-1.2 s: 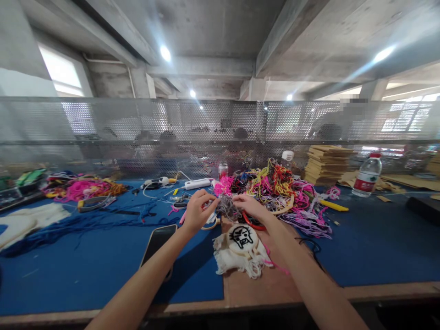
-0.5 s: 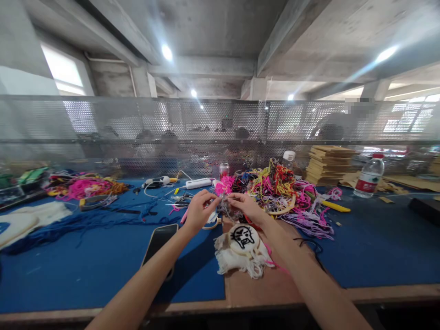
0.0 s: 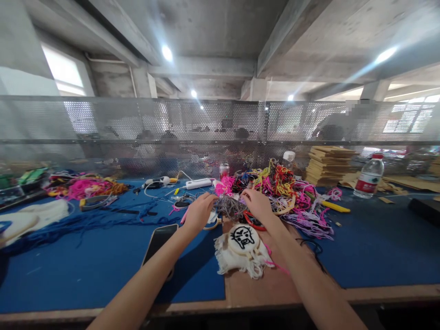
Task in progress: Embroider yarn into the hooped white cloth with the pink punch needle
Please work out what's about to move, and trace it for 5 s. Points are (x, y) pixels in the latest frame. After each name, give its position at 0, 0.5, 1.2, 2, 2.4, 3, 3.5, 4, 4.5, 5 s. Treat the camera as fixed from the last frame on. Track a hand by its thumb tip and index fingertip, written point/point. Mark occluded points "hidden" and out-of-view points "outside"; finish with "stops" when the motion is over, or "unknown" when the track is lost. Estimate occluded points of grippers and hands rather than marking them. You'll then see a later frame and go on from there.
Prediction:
left hand: (214, 201)/(219, 201) (215, 207)/(222, 206) (225, 212)/(220, 212) (230, 195)/(228, 197) (223, 210)/(220, 213) (216, 213)/(211, 219) (215, 223)/(215, 226) stops
right hand: (243, 196)/(241, 198) (235, 201)/(233, 204) (230, 203)/(228, 205) (241, 193)/(241, 196) (230, 208)/(229, 210) (228, 215)/(226, 217) (228, 215)/(226, 217) (226, 225)/(224, 227) (225, 226)/(225, 228) (225, 222)/(224, 225)

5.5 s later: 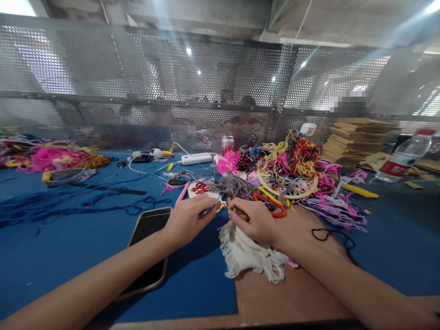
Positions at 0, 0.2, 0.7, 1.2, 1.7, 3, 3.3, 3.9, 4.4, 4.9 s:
grey yarn bundle: (235, 186) (235, 187) (235, 186) (236, 186) (235, 188) (225, 180) (233, 189) (233, 187) (225, 187) (225, 184)
left hand: (217, 208)/(219, 211) (220, 217)/(222, 220) (218, 214)/(219, 215) (217, 210)/(220, 211) (217, 210)/(222, 207) (202, 138)/(206, 145) (178, 144)/(178, 146) (166, 143)/(166, 143) (176, 147)/(177, 149) (207, 160)/(206, 161)
right hand: (232, 213)/(230, 216) (233, 210)/(228, 213) (233, 210)/(232, 215) (231, 215)/(229, 218) (228, 219)/(225, 223) (221, 182)/(214, 177) (195, 208)/(189, 202) (206, 201)/(206, 207) (230, 187)/(228, 191) (226, 184)/(222, 172)

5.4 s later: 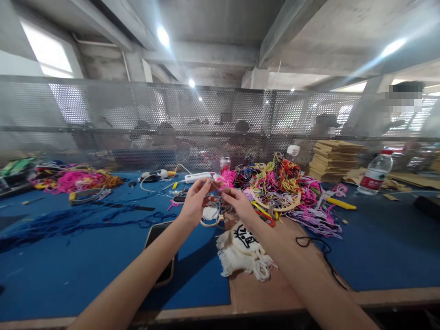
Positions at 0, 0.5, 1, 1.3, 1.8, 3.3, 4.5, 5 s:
pink punch needle: (186, 210) (186, 210) (186, 210) (186, 210) (185, 209) (197, 183) (213, 189) (203, 181)
grey yarn bundle: (221, 196) (220, 201) (222, 198) (221, 201) (225, 201) (224, 199) (232, 198) (231, 198)
left hand: (213, 181)/(214, 183) (208, 181)/(207, 183) (196, 178)/(198, 178) (195, 174)/(195, 176) (191, 202)/(183, 202) (199, 178)/(199, 183) (216, 188)/(218, 189) (207, 179)/(208, 181)
right hand: (222, 195)/(220, 195) (227, 196)/(223, 196) (224, 203)/(223, 206) (227, 201)/(225, 204) (234, 197)/(230, 200) (229, 205)/(227, 207) (219, 201)/(221, 209) (221, 201)/(219, 208)

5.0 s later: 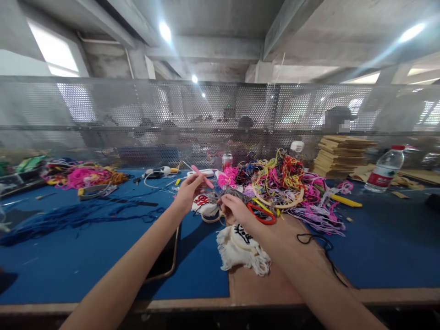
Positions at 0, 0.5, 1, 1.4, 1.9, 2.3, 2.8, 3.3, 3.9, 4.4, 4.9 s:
pink punch needle: (203, 177) (205, 178) (205, 183) (215, 202) (217, 202) (217, 201) (211, 196) (202, 185) (195, 182) (180, 181) (175, 181)
thin wire needle threader: hidden hidden hidden hidden hidden (252, 181) (272, 174) (267, 164) (264, 149) (260, 163) (258, 167)
left hand: (207, 175)/(209, 177) (207, 177)/(209, 178) (209, 178)/(215, 182) (221, 195)/(226, 205) (221, 197)/(226, 208) (220, 197)/(223, 207) (212, 192)/(215, 201) (203, 184)/(207, 189) (196, 182)/(200, 184) (183, 181)/(183, 183) (180, 178)/(182, 183)
right hand: (221, 197)/(220, 204) (220, 199)/(222, 206) (223, 192)/(220, 196) (240, 181)/(237, 181) unknown

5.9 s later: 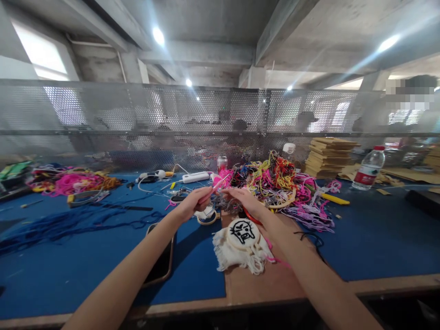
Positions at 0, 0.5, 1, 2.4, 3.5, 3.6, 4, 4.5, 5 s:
pink punch needle: (208, 193) (206, 194) (201, 191) (231, 203) (230, 202) (231, 201) (232, 194) (237, 190) (237, 191)
thin wire needle threader: (223, 182) (245, 187) hidden hidden (247, 189) (248, 190) hidden hidden hidden
left hand: (212, 188)/(215, 196) (208, 187)/(213, 197) (204, 190)/(203, 197) (228, 207)/(224, 213) (227, 206)/(222, 212) (227, 205)/(221, 212) (221, 200)/(215, 206) (212, 196)/(207, 204) (197, 198)/(194, 204)
right hand: (229, 190)/(222, 193) (255, 183)/(252, 182) (251, 198)/(251, 200) (245, 191)/(244, 195) (242, 200)/(247, 194) (244, 197)/(248, 192) (252, 189)/(257, 186) stops

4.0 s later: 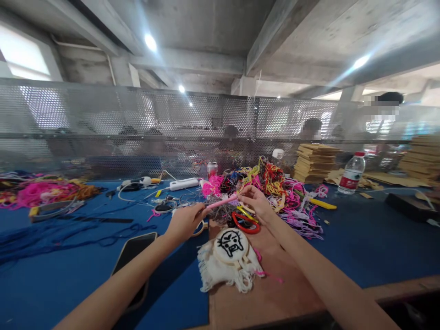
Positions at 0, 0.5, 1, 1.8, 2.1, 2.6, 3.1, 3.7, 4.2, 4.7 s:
pink punch needle: (220, 203) (226, 198) (226, 199) (227, 206) (229, 205) (234, 201) (233, 205) (232, 207) stops
grey yarn bundle: (220, 212) (220, 212) (220, 212) (214, 203) (215, 207) (217, 209) (214, 209) (213, 209) stops
thin wire needle threader: hidden hidden hidden hidden (257, 217) (252, 201) (241, 210) (243, 213) (242, 214) (237, 215)
left hand: (208, 210)/(202, 217) (199, 206)/(194, 215) (183, 208)/(180, 214) (220, 222)/(219, 215) (212, 212)/(213, 212) (209, 214)/(204, 217) (216, 221)/(213, 226) stops
right hand: (240, 197)/(246, 194) (243, 195)/(248, 193) (243, 195)/(248, 193) (223, 215)/(229, 209) (224, 212)/(230, 207) (239, 196)/(239, 195) (233, 207)/(230, 214) (232, 210)/(229, 215) (231, 211)/(228, 216) (228, 214)/(225, 218)

